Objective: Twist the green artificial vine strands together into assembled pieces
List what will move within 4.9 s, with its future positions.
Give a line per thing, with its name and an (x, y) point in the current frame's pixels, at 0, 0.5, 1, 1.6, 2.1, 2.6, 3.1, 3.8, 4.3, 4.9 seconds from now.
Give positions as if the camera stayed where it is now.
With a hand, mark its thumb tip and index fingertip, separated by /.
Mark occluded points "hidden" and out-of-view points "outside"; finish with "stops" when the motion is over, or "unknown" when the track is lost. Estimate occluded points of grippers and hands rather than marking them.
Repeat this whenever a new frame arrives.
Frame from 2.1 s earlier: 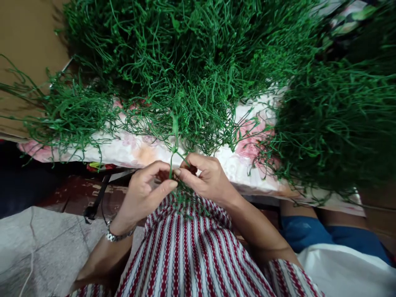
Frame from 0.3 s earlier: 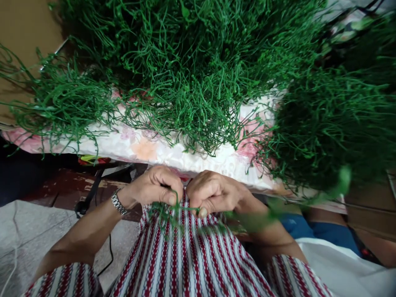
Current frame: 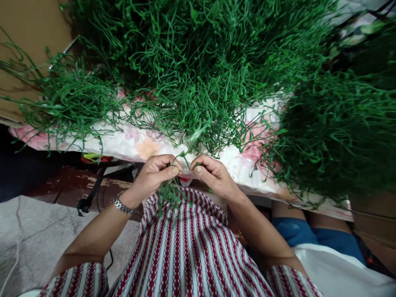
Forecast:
branched green artificial vine stem: (184, 154) (199, 178) (180, 153) (184, 172) (191, 177) (185, 156) (180, 158) (176, 140) (187, 137) (202, 146)
bunch of small green sprigs: (170, 195) (180, 197) (177, 203) (175, 207) (182, 203) (176, 196) (176, 198) (170, 188) (192, 181) (235, 180)
left hand: (181, 168)/(180, 173) (189, 173)/(191, 177) (184, 167)/(178, 171) (178, 175)/(176, 182) (179, 175)/(180, 182) (175, 168)/(172, 176) (175, 167)/(172, 174) (172, 154)/(171, 157) (187, 153)/(187, 157) (221, 176)/(217, 172)
right hand: (194, 169)/(192, 172) (178, 188)/(185, 181) (179, 182)/(183, 189) (180, 190)/(192, 196) (182, 190)/(193, 200) (178, 178)/(187, 187) (176, 181)/(186, 191) (191, 173)/(203, 183) (188, 178)/(190, 166) (227, 177)/(229, 176)

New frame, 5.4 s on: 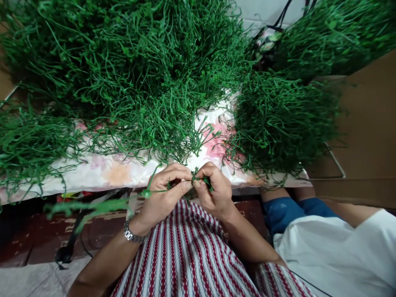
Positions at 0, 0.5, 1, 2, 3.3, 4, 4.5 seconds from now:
branched green artificial vine stem: (146, 193) (172, 169) (182, 179) (178, 184) (156, 158) (144, 172) (152, 187)
bunch of small green sprigs: (203, 181) (202, 187) (205, 204) (207, 193) (186, 194) (182, 191) (181, 196)
left hand: (191, 183)/(193, 182) (191, 184)/(190, 187) (184, 200)/(184, 205) (195, 191)/(194, 197) (175, 164)/(190, 168) (155, 177)/(181, 162) (165, 195)/(194, 168)
right hand: (195, 181)/(197, 182) (200, 184)/(200, 187) (206, 201)/(208, 206) (200, 195)/(202, 196) (203, 191)/(198, 184) (192, 193)/(187, 191) (172, 207)/(172, 194)

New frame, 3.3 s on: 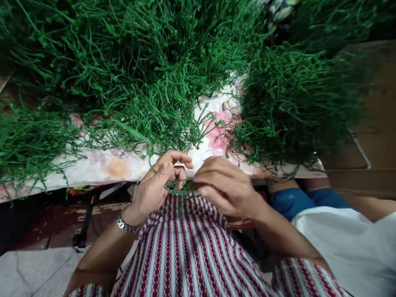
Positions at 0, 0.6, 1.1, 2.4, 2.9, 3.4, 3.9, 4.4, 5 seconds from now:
branched green artificial vine stem: (150, 152) (138, 167) (146, 183) (147, 169) (123, 155) (118, 154) (107, 171) (51, 171) (160, 181)
bunch of small green sprigs: (184, 190) (181, 186) (180, 191) (173, 201) (213, 172) (171, 193) (176, 201) (195, 193) (179, 190)
left hand: (171, 158)/(190, 162) (149, 173)/(179, 156) (159, 193)/(193, 162) (156, 174)/(164, 188) (130, 159)/(140, 176) (126, 158)/(137, 172) (122, 177)/(135, 188) (46, 177)/(66, 184) (169, 194)/(169, 183)
right hand: (204, 186)/(198, 178) (192, 188)/(186, 186) (170, 203)/(172, 189) (171, 202)/(170, 207) (221, 167)/(213, 172) (166, 208)/(164, 196) (172, 210)/(174, 211) (196, 195)/(188, 191) (186, 188)/(176, 181)

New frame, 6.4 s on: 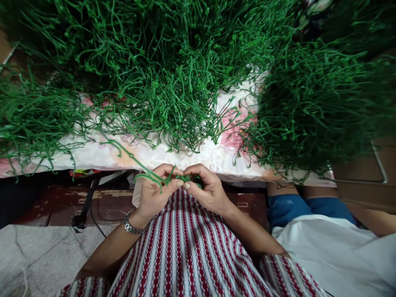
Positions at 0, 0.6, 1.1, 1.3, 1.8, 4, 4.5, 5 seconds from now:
branched green artificial vine stem: (163, 181) (160, 181) (157, 179) (179, 181) (156, 194) hidden hidden hidden
bunch of small green sprigs: (192, 180) (192, 178) (229, 164) (192, 183) (195, 202) (251, 128) hidden hidden
bunch of thin green sprigs: hidden hidden hidden hidden (235, 121) (235, 121) (235, 121) (252, 108)
left hand: (181, 181)/(180, 174) (177, 185)/(173, 186) (178, 182)/(174, 183) (183, 185)/(181, 188) (181, 193)/(174, 204) unknown
right hand: (186, 184)/(184, 176) (191, 179)/(188, 178) (219, 166)/(217, 164) (184, 192)/(184, 180) (190, 207)/(195, 209) (253, 139)/(248, 131) (244, 133)/(259, 105) (262, 101)/(269, 81)

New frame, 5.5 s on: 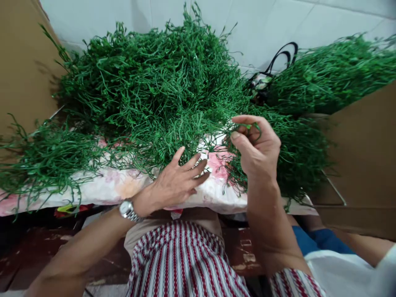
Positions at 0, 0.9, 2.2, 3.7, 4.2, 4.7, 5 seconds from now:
bunch of thin green sprigs: (232, 134) (239, 160) (186, 198) (177, 205) (175, 233) (177, 217) (175, 223)
left hand: (197, 188)/(210, 175) (188, 148)/(192, 140) (183, 195)/(187, 200) (185, 205)/(185, 204) (187, 222)/(179, 233) (185, 207)/(184, 214) (183, 212)/(181, 220)
right hand: (232, 133)/(235, 120) (252, 157)/(250, 149) (189, 179)/(183, 170) (188, 203)/(185, 199) (193, 225)/(194, 232) (199, 195)/(195, 199) (226, 176)/(220, 181)

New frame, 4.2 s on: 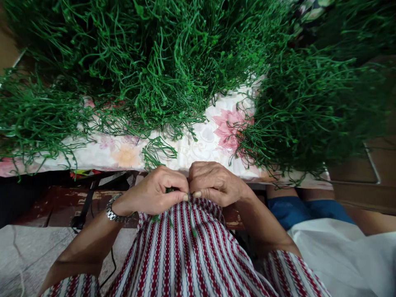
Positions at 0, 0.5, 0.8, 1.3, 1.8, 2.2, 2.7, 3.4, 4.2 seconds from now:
bunch of thin green sprigs: (176, 200) (179, 185) (177, 191) (191, 183) (167, 213) (186, 173) (190, 162) (187, 164) (179, 183)
left hand: (188, 192)/(179, 203) (187, 177)/(186, 184) (185, 182)/(182, 190) (192, 174)/(198, 178) (182, 196)/(178, 212) (196, 148)/(202, 151) (193, 154)/(199, 152) (190, 159)/(194, 163) (184, 172)/(180, 181)
right hand: (196, 196)/(196, 202) (205, 165)/(199, 170) (242, 144)/(233, 150) (198, 182)/(193, 186) (232, 248)/(236, 246) (214, 151)/(205, 149) (199, 160)/(200, 159) (199, 163)/(194, 157) (200, 182)/(201, 188)

